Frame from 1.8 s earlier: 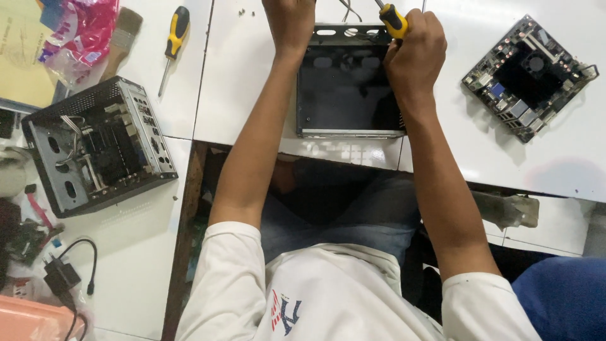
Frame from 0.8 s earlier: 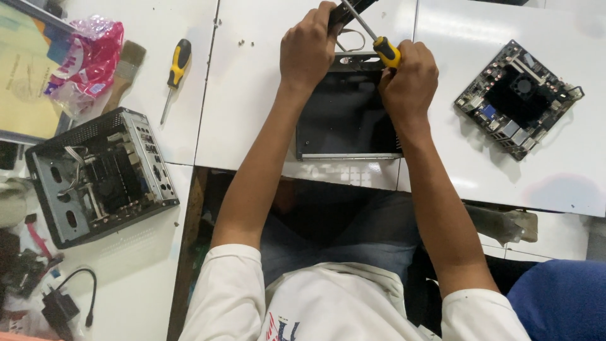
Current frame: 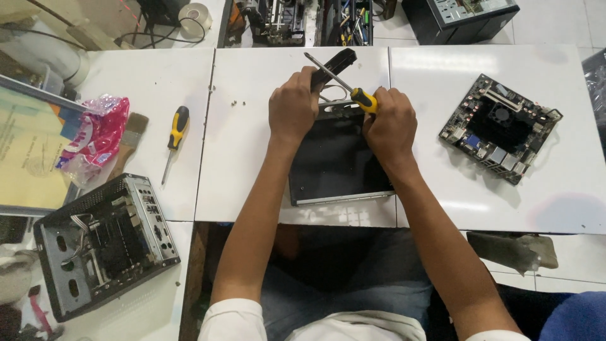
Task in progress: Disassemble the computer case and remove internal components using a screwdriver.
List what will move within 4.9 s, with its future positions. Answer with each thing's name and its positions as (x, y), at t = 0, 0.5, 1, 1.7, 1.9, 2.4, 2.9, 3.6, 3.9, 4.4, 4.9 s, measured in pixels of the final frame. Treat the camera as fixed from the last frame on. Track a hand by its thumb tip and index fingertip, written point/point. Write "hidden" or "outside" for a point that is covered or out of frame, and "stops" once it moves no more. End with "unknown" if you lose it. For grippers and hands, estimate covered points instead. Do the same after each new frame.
empty black metal computer case: (339, 156) (340, 160) (340, 160) (340, 158) (340, 158) (338, 157) (341, 158) (339, 157) (339, 157) (342, 159) (376, 173)
black front panel with wires: (329, 70) (328, 75) (330, 74) (328, 76) (328, 74) (327, 76) (328, 72) (320, 63) (330, 74) (265, 52) (216, 62)
large yellow and black screwdriver: (362, 98) (362, 102) (362, 102) (360, 101) (360, 98) (357, 103) (358, 103) (356, 105) (356, 106) (353, 115) (382, 133)
left hand: (318, 85)/(314, 76) (319, 85)/(314, 78) (319, 86)/(314, 78) (318, 87)/(314, 79) (317, 86)/(313, 79) (316, 90)/(311, 88) (316, 85)/(311, 84) (313, 77)/(309, 63) (316, 85)/(318, 71) (261, 70)/(254, 60) (215, 88)/(210, 75)
right hand: (372, 109)/(375, 106) (373, 111)/(373, 105) (372, 112)/(374, 106) (370, 113)/(372, 106) (369, 113)/(372, 105) (368, 117)/(372, 110) (364, 116)/(371, 108) (359, 113)/(372, 110) (362, 115)/(372, 110) (383, 122)/(375, 114) (402, 130)/(399, 123)

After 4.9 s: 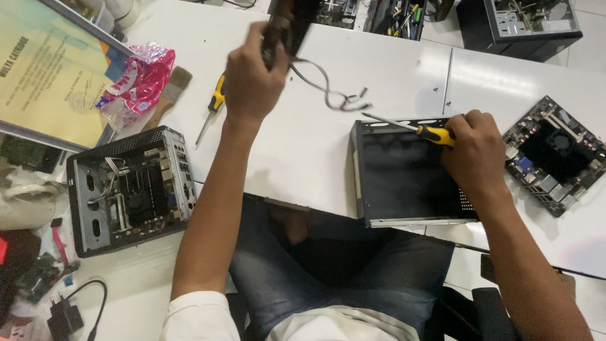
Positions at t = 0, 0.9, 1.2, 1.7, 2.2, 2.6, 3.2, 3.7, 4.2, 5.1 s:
black front panel with wires: (289, 24) (324, 130) (317, 134) (315, 134) (314, 133) (315, 134) (316, 137) (319, 132) stops
large yellow and black screwdriver: (432, 134) (410, 96) (386, 72) (357, 86) (358, 90) (359, 90) (342, 85) (366, 92) (362, 95) (356, 99)
left hand: (281, 51)/(278, 36) (345, 139)/(345, 119) (333, 137)/(340, 124) (327, 137)/(337, 126) (327, 136)/(336, 124) (328, 137)/(335, 123) (329, 138)/(334, 122) (333, 133)/(340, 121) stops
right hand: (454, 135)/(454, 127) (418, 107)/(440, 75) (383, 54)/(393, 44) (338, 87)/(350, 78) (341, 88)/(355, 74) (341, 89)/(354, 75) (333, 98)/(331, 68) (378, 94)/(369, 84) (331, 102)/(336, 108) (350, 89)/(358, 78)

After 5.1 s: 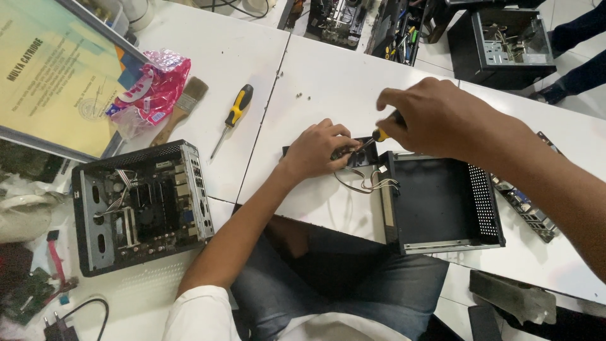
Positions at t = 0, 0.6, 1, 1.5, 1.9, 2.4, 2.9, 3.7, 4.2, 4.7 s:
large yellow and black screwdriver: (384, 132) (390, 126) (385, 135) (381, 138) (384, 134) (387, 126) (389, 143) (397, 107) (373, 111) (372, 112)
right hand: (381, 123)/(387, 112) (379, 130)/(385, 101) (374, 147)/(385, 131) (380, 132)/(376, 116) (385, 136)/(381, 117) (376, 136)/(372, 101) (396, 145)/(387, 137) (405, 115)/(414, 103) (379, 116)/(386, 108) (377, 119)/(386, 108)

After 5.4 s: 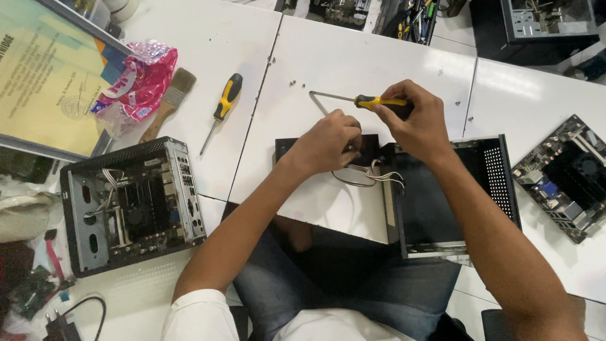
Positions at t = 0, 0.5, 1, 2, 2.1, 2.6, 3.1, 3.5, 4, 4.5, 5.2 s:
large yellow and black screwdriver: (367, 101) (368, 98) (368, 100) (368, 102) (369, 101) (371, 98) (375, 94) (391, 99) (381, 127) (380, 131) (352, 125)
left hand: (356, 153)/(357, 143) (356, 154)/(357, 145) (361, 151)/(357, 144) (360, 155)/(356, 149) (361, 155)/(357, 149) (359, 134)/(355, 127) (336, 116)/(334, 108) (341, 186)/(341, 153) (336, 174)/(342, 165) stops
right hand: (375, 106)/(384, 96) (375, 106)/(384, 95) (375, 105)/(385, 95) (377, 106)/(385, 95) (377, 106)/(385, 95) (378, 104)/(386, 93) (385, 99)/(393, 89) (397, 88)/(414, 75) (378, 118)/(392, 103) (379, 124)/(393, 107) (333, 131)/(377, 128)

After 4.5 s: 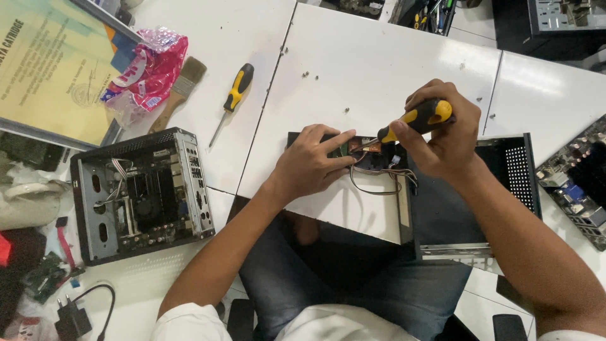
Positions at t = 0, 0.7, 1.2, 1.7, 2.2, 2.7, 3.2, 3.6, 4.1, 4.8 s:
large yellow and black screwdriver: (398, 129) (369, 122) (366, 147) (372, 127) (373, 128) (370, 135) (397, 128) (494, 154) (461, 209) (473, 189)
right hand: (397, 121)/(413, 104) (349, 128)/(395, 125) (369, 149)/(364, 147) (363, 140)/(352, 101) (352, 133)/(390, 121) (369, 148)/(357, 123) (412, 135)/(400, 115) (521, 166)/(532, 142) (471, 220)/(488, 209) (357, 153)/(354, 149)

